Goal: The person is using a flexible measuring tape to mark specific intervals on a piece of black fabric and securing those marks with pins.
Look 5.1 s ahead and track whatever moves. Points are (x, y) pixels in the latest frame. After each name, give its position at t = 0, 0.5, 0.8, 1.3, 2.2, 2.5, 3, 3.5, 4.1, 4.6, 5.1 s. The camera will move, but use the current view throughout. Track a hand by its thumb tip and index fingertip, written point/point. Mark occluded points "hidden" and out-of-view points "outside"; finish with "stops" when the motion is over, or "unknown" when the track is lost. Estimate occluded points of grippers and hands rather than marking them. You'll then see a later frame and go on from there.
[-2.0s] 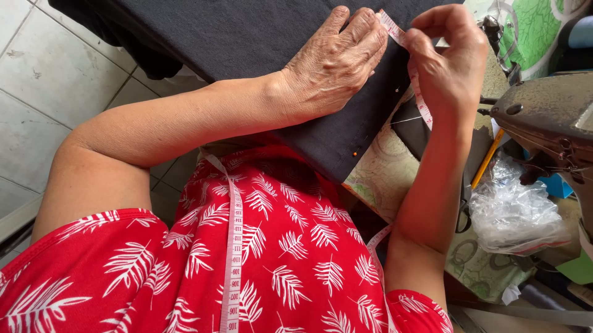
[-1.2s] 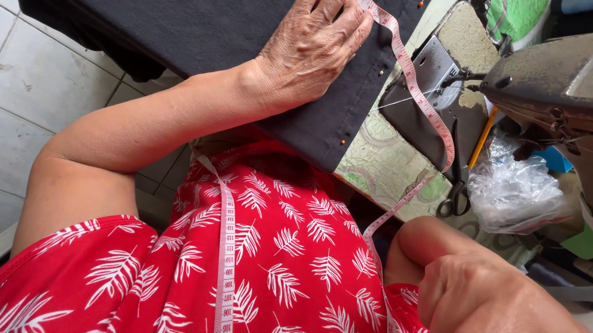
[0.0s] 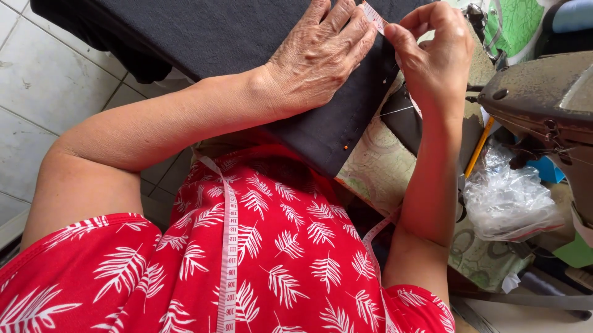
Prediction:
pink measuring tape: (375, 19) (418, 16) (410, 30) (394, 32) (395, 32) (394, 32) (397, 36) (399, 38) stops
left hand: (354, 52)/(377, 21) (353, 53)/(380, 32) (366, 55)/(381, 37) (378, 49)/(375, 50) (378, 46)/(387, 32) (378, 49)/(388, 35) (375, 51)/(387, 34) (374, 53)/(386, 33) (375, 78)/(394, 36) stops
right hand: (389, 28)/(404, 31) (423, 29)/(427, 29) (422, 35)/(427, 44) (409, 37)/(411, 44) (403, 35)/(409, 46) (405, 36)/(408, 46) (408, 40)/(414, 47) (417, 49)/(421, 48) (422, 51)/(422, 51) (419, 53)/(419, 53) (424, 55)/(418, 53)

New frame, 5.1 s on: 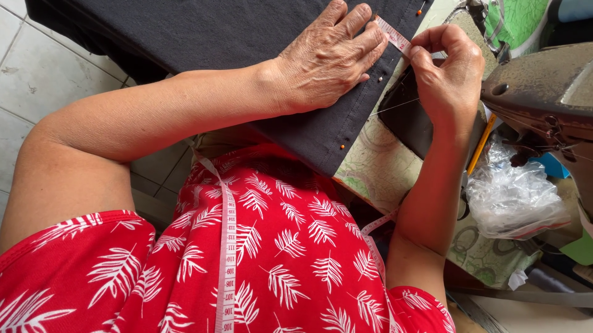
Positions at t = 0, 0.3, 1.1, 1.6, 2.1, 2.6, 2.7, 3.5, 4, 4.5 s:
pink measuring tape: (395, 37) (394, 36) (396, 36) (407, 39) (411, 38) (411, 39) (411, 39) (407, 36) (377, 24) (381, 28)
left hand: (371, 76)/(386, 34) (371, 75)/(385, 34) (371, 75)/(383, 32) (375, 78)/(395, 29) (375, 78)/(394, 33) (376, 78)/(397, 27) (377, 78)/(396, 26) (368, 78)/(382, 29) (348, 50)/(344, 51) (362, 56)/(371, 25)
right hand: (420, 51)/(413, 50) (414, 48)/(414, 49) (420, 47)/(418, 47) (434, 50)/(435, 51) (435, 53)/(440, 51) (436, 53)/(439, 51) (436, 54)/(439, 50) (436, 55)/(439, 53) (405, 41)/(401, 42) (406, 38)/(403, 37)

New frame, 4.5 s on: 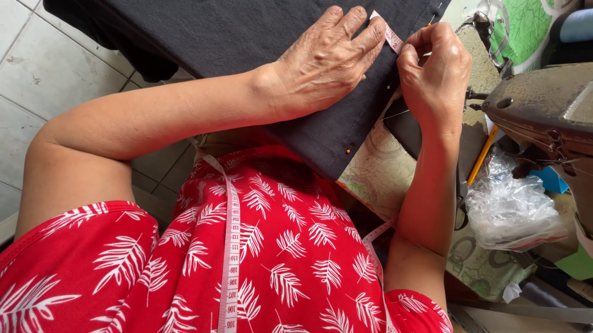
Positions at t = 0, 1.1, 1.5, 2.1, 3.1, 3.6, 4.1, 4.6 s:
pink measuring tape: (391, 37) (389, 34) (400, 43) (406, 51) (394, 40) (384, 227) (405, 46) (399, 40)
left hand: (372, 63)/(382, 33) (368, 79)/(379, 29) (369, 75)/(380, 27) (369, 92)/(382, 35) (368, 89)/(381, 35) (367, 91)/(382, 33) (370, 87)/(385, 32) (365, 76)/(385, 35)
right hand: (415, 49)/(412, 47) (416, 47)/(413, 48) (436, 5)/(445, 19) (435, 25)/(419, 38) (415, 95)/(407, 95) (440, 22)/(442, 17) (451, 41)/(466, 58) (417, 53)/(426, 56)

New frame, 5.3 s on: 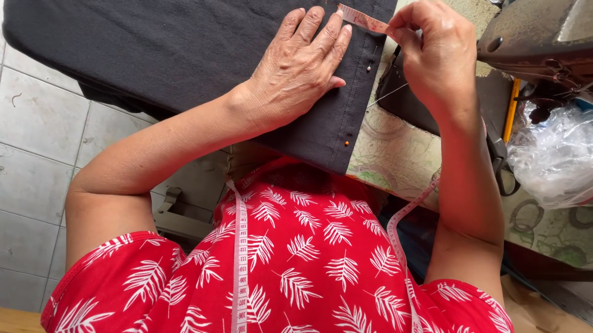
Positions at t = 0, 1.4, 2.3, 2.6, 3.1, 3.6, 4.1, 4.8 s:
pink measuring tape: (365, 20) (384, 31) (383, 30) (386, 30) (381, 30) (369, 13) (341, 10) (338, 12)
left hand: (342, 85)/(348, 25) (352, 86)/(363, 21) (357, 84)/(365, 25) (358, 83)/(368, 25) (359, 79)/(369, 25) (330, 80)/(332, 37) (332, 63)/(318, 27) (329, 64)/(321, 9)
right hand: (400, 30)/(394, 31) (412, 36)/(416, 46) (410, 32)/(415, 44) (414, 33)/(418, 44) (394, 29)/(407, 41) (384, 14)/(397, 26) (358, 10)/(368, 21) (359, 17)/(365, 21)

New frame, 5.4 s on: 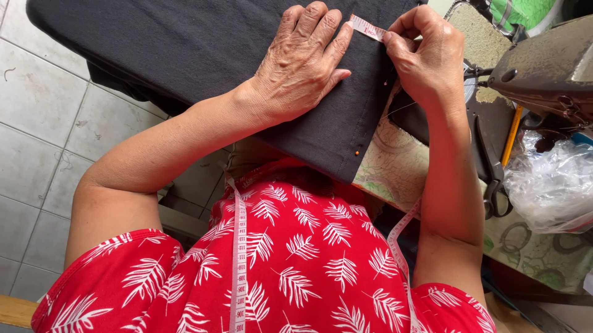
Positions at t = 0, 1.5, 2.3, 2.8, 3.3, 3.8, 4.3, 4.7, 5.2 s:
pink measuring tape: (368, 29) (369, 29) (366, 29) (367, 30) (360, 29) (358, 26) (391, 224) (375, 36) (372, 32)
orange tailor's chalk: hidden hidden hidden hidden (384, 3) (360, 10) (378, 11) (393, 13) hidden
right hand: (390, 37)/(392, 40) (392, 36)/(393, 39) (390, 35)/(392, 40) (397, 29)/(397, 28) (384, 10)/(379, 4) (369, 10)/(365, 13) (369, 13)/(363, 18) outside/(398, 0) (392, 33)/(404, 29)

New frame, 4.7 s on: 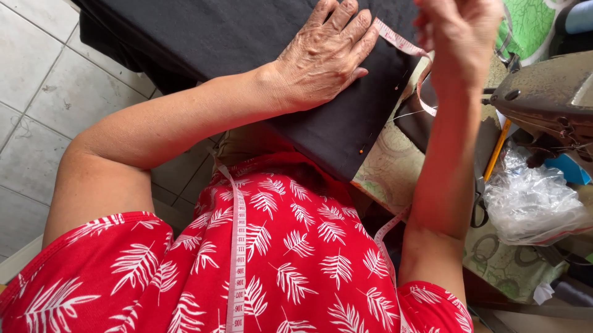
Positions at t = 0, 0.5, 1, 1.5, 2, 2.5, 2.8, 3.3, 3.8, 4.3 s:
pink measuring tape: (398, 41) (394, 36) (417, 23) (398, 30) (398, 31) (407, 38) stops
left hand: (365, 71)/(378, 23) (366, 73)/(379, 22) (367, 76)/(378, 35) (369, 80)/(384, 26) (370, 77)/(386, 24) stops
right hand: outside/(427, 10) (411, 41)/(425, 39) (420, 42)/(419, 50) (410, 42)/(411, 54) (412, 42)/(417, 55) (434, 54)/(437, 57) stops

